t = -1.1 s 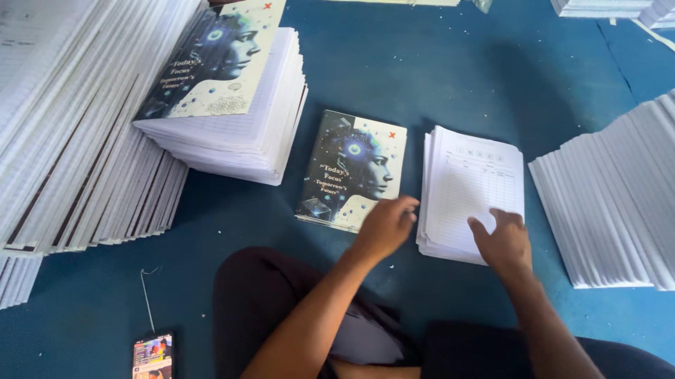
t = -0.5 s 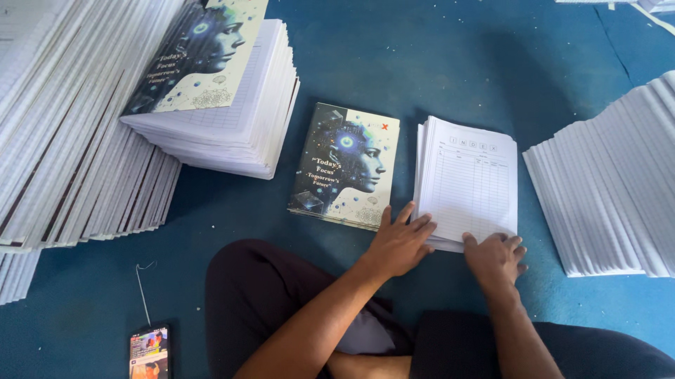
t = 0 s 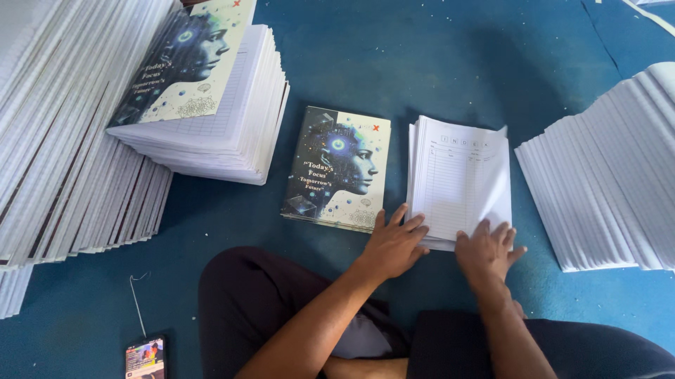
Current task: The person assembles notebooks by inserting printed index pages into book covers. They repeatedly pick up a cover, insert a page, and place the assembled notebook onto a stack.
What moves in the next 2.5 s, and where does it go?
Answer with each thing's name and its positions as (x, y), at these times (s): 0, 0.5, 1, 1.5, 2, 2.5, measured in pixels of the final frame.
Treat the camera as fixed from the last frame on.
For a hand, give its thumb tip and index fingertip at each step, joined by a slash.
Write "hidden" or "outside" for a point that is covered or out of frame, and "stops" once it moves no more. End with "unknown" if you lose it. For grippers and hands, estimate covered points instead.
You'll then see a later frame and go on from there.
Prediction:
folded white index sheet: (462, 180) (441, 177) (427, 179) (428, 186) (432, 189) (438, 189)
left hand: (425, 252)/(424, 229) (390, 185)/(392, 186) (368, 193)/(362, 181) (364, 190)/(350, 185) (358, 185)/(340, 183) (367, 191)/(356, 173)
right hand: (462, 233)/(491, 221) (411, 230)/(424, 197) (435, 224)/(453, 202) (440, 233)/(459, 211) (585, 177)/(615, 162) outside

